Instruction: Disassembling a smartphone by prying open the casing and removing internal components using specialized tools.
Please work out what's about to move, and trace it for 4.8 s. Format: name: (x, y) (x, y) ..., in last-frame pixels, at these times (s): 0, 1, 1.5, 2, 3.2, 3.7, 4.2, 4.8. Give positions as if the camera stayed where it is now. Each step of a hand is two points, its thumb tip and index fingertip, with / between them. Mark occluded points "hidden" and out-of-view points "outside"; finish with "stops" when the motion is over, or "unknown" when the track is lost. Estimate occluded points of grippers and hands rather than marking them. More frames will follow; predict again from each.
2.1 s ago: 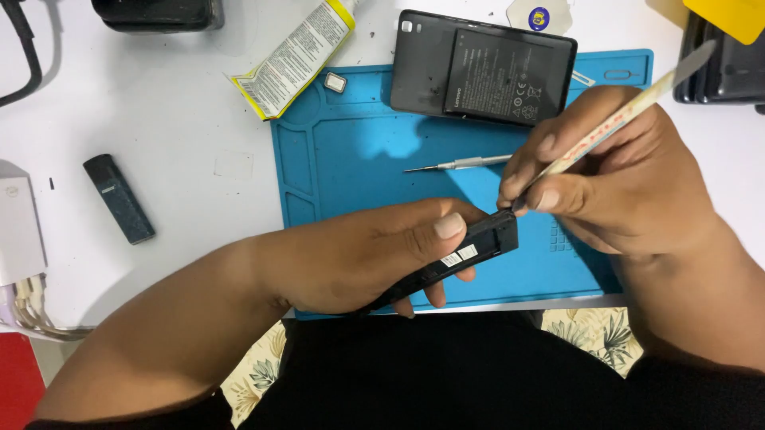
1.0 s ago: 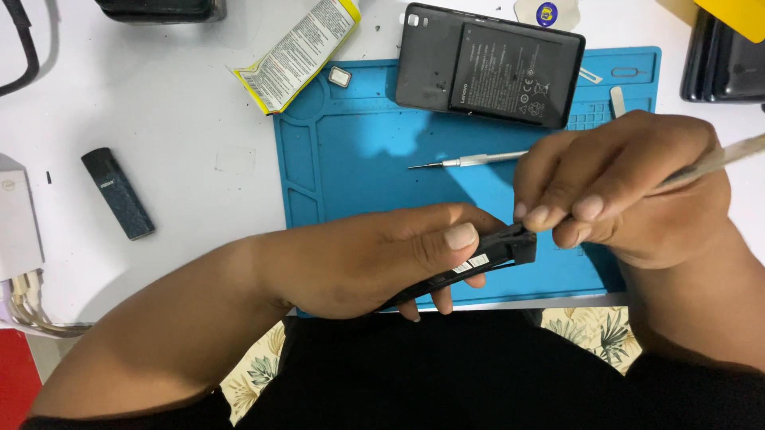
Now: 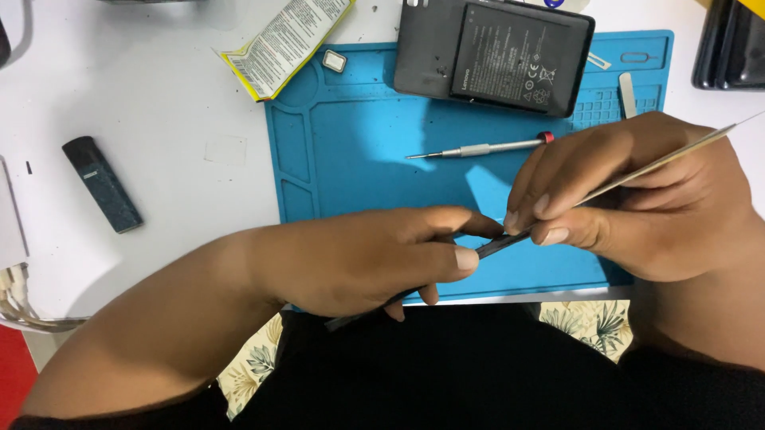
black smartphone body: (430, 279) (431, 273) (432, 276) (432, 250) hidden hidden hidden (505, 47)
flat metal Yaxun pry tool: (639, 173) (586, 134) (509, 139) (573, 103) hidden hidden hidden (568, 152)
silver precision screwdriver with red cap: (482, 149) (482, 149) (482, 149) (482, 149) (488, 159) (485, 198) (470, 238) (470, 238)
left hand: (481, 249)/(506, 234) (476, 238)/(499, 248) (475, 244)/(471, 273) (453, 160)/(486, 228) (457, 182)/(463, 178) (446, 161)/(451, 164) (420, 130)/(431, 139) (389, 88)/(385, 49)
right hand: (540, 230)/(544, 212) (512, 213)/(504, 194) (490, 219)/(486, 210) (518, 168)/(516, 172) unknown

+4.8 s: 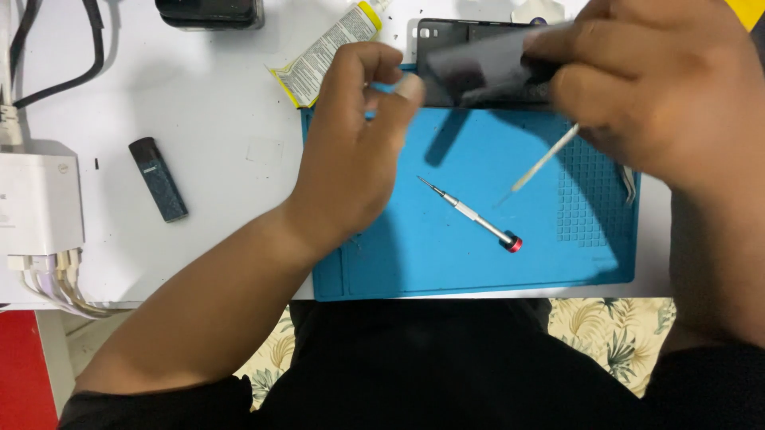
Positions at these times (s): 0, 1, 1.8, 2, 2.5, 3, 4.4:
black smartphone body: (502, 67) (388, 79) (409, 91) (412, 94) (404, 85) (399, 86) (401, 90)
flat metal Yaxun pry tool: (556, 149) (460, 265) (578, 157) (655, 86) (589, 77) (583, 171) (589, 151)
silver precision screwdriver with red cap: (472, 215) (461, 207) (587, 84) stops
left hand: (412, 94)/(407, 67) (353, 49)/(435, 34) (404, 76)/(440, 39) (421, 93)/(450, 56) (427, 94)/(442, 83) (434, 105)/(445, 93) (452, 124)/(461, 102)
right hand: (535, 77)/(579, 97) (500, 234)/(472, 244) (684, 134)/(677, 172) (687, 101)/(621, 131) (574, 142)/(528, 132) (529, 187)/(548, 166) (545, 159)/(569, 141)

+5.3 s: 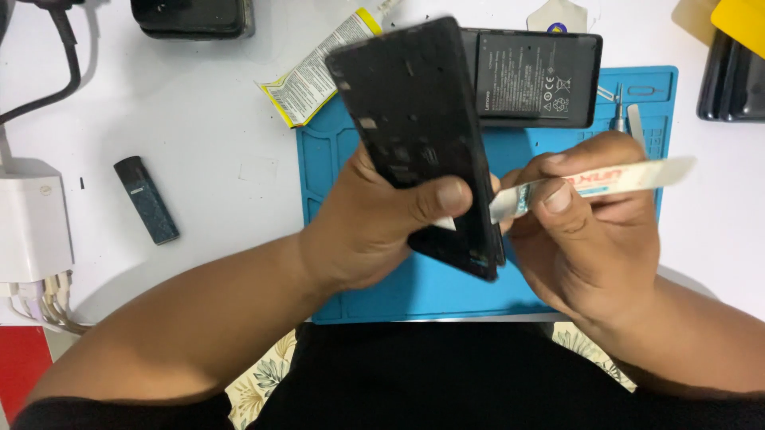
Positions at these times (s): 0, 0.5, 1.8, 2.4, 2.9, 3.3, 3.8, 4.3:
black smartphone body: (418, 143) (422, 136) (418, 168) (415, 190) (412, 195) (413, 198) (419, 206) (421, 211)
flat metal Yaxun pry tool: (594, 183) (615, 171) (637, 141) (507, 218) stops
silver precision screwdriver with red cap: (620, 124) (620, 124) (620, 124) (620, 124) (573, 163) (539, 191) (526, 201) (527, 206)
left hand: (462, 183)/(475, 161) (463, 168)/(470, 135) (428, 142)/(462, 109) (344, 85)/(457, 97) (331, 84)/(477, 129) (351, 93)/(472, 130) (364, 98)/(478, 136) (375, 106)/(480, 144)
right hand: (549, 191)/(556, 167) (564, 161)/(573, 148) (572, 145)/(571, 146) (577, 170)/(626, 189) (702, 119)/(695, 123) (581, 231)/(558, 187) (562, 249)/(545, 206) (553, 245)/(543, 204)

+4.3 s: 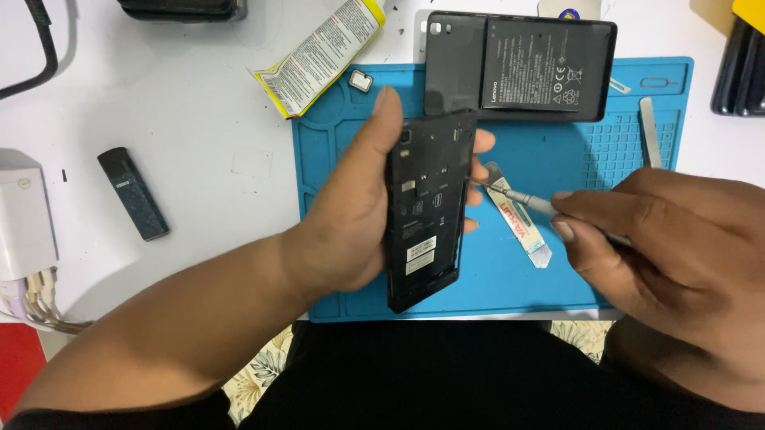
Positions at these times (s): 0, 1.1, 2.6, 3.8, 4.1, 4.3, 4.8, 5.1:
black smartphone body: (429, 209) (435, 223) (428, 216) (442, 225) (440, 224) (441, 224) (442, 236) (437, 229)
silver precision screwdriver with red cap: (550, 209) (532, 214) (583, 197) (489, 209) (520, 196) (608, 124) (605, 95) (619, 97)
left hand: (382, 97)/(492, 139) (405, 111)/(491, 171) (389, 87)/(489, 152) (392, 104)/(495, 176) (388, 101)/(511, 166) (388, 92)/(518, 170) (401, 107)/(521, 189) (397, 103)/(512, 178)
right hand: (568, 247)/(559, 203) (542, 235)/(520, 231) (597, 230)/(574, 203) (501, 204)/(502, 195) (509, 198)/(520, 190) (589, 130)/(591, 133) (552, 84)/(577, 83) (616, 126)/(585, 51)

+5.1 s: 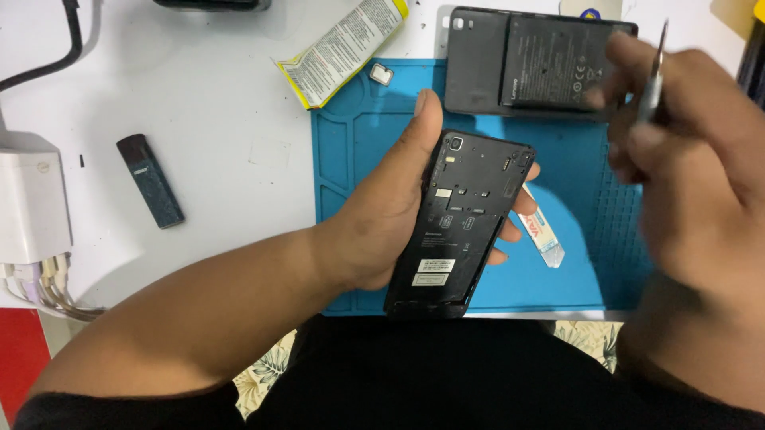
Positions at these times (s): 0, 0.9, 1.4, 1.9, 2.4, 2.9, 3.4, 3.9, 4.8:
black smartphone body: (458, 225) (450, 227) (448, 236) (453, 255) stops
silver precision screwdriver with red cap: (651, 96) (562, 204) (556, 208) (557, 219) (547, 220) (543, 221) stops
left hand: (424, 97)/(534, 176) (442, 104)/(529, 134) (453, 122)/(529, 142) (486, 162)/(521, 166) (489, 169)/(521, 176) (488, 170)/(521, 182) (492, 163)/(524, 175) (491, 166)/(523, 178) (490, 169)/(523, 185)
right hand: (639, 127)/(612, 51) (600, 271)/(575, 228) (595, 278)/(560, 243) (565, 250)/(562, 215) (547, 251)/(556, 227) (548, 256)/(551, 222) (539, 251)/(548, 219) (546, 235)/(561, 238) (532, 246)/(556, 226)

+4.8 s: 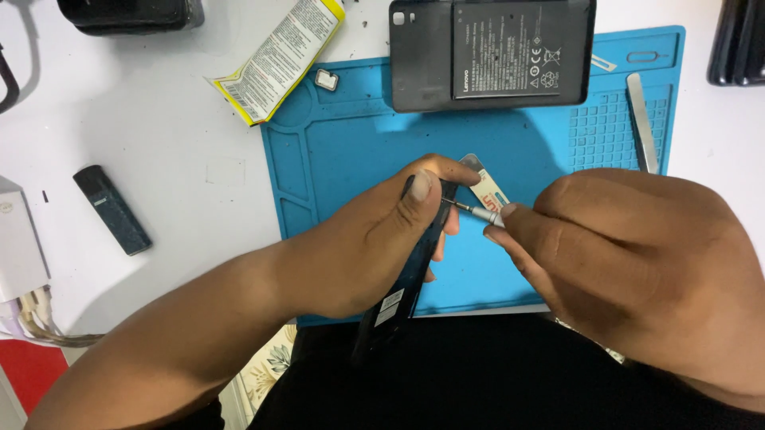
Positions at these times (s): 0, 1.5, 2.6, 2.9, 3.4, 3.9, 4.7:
right hand: (495, 247)/(514, 225) (502, 229)/(514, 238) (484, 255)/(503, 217) (493, 243)/(511, 220) (508, 223)/(520, 237) (499, 237)/(532, 232) (516, 244)/(507, 234)

